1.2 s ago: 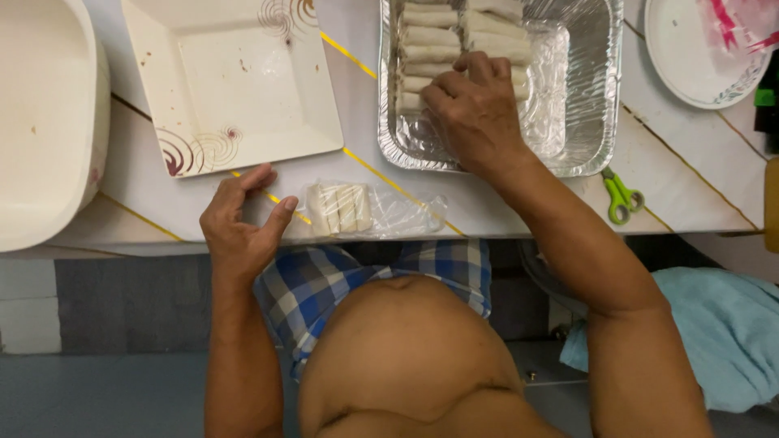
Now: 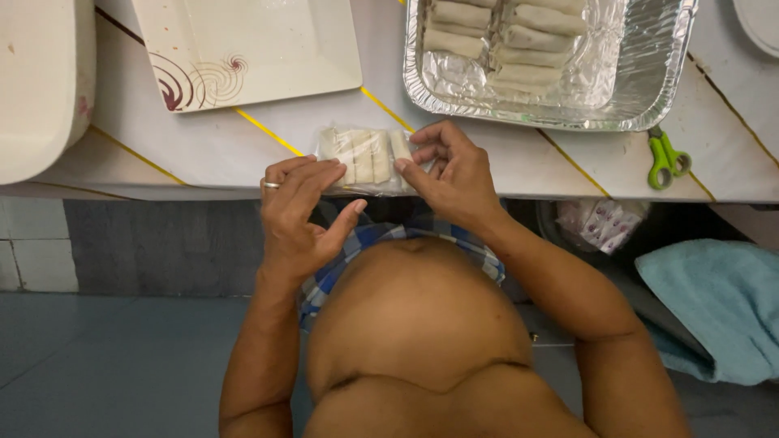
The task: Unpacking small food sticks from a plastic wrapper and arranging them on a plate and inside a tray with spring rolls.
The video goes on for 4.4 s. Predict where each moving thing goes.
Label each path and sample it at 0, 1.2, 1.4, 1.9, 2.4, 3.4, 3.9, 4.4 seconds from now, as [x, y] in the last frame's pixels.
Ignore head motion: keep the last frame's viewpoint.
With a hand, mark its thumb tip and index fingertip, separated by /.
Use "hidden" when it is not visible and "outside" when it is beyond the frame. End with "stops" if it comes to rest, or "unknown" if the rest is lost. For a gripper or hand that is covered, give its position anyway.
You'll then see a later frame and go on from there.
small white spring roll: [400, 147] [451, 124] [513, 29] outside hidden hidden hidden hidden
left hand: [365, 200]/[344, 167] [360, 211]/[338, 176] [353, 209]/[336, 179] [350, 201]/[331, 167] [349, 195]/[329, 162] [352, 197]/[335, 164] [352, 195]/[335, 163] [358, 196]/[337, 161]
right hand: [402, 162]/[415, 139] [455, 142]/[471, 120] [508, 47]/[539, 36] outside outside unknown

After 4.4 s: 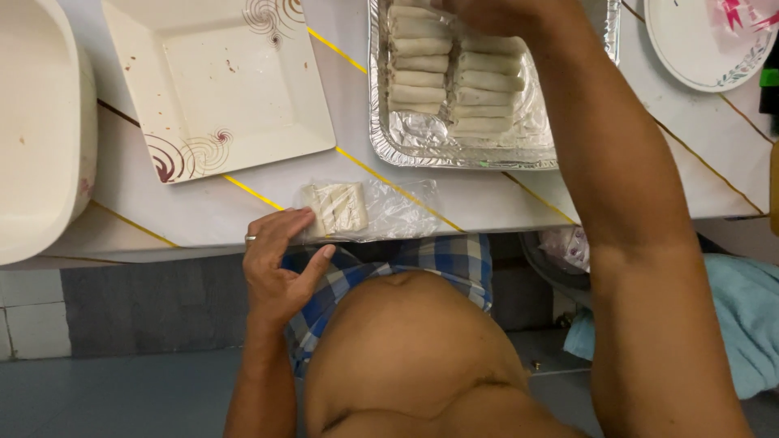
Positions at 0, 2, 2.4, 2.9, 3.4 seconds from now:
right hand: [437, 5]/[440, 3] [454, 33]/[451, 24] [443, 93]/[445, 87] [441, 91]/[438, 90] [441, 94]/[433, 92]

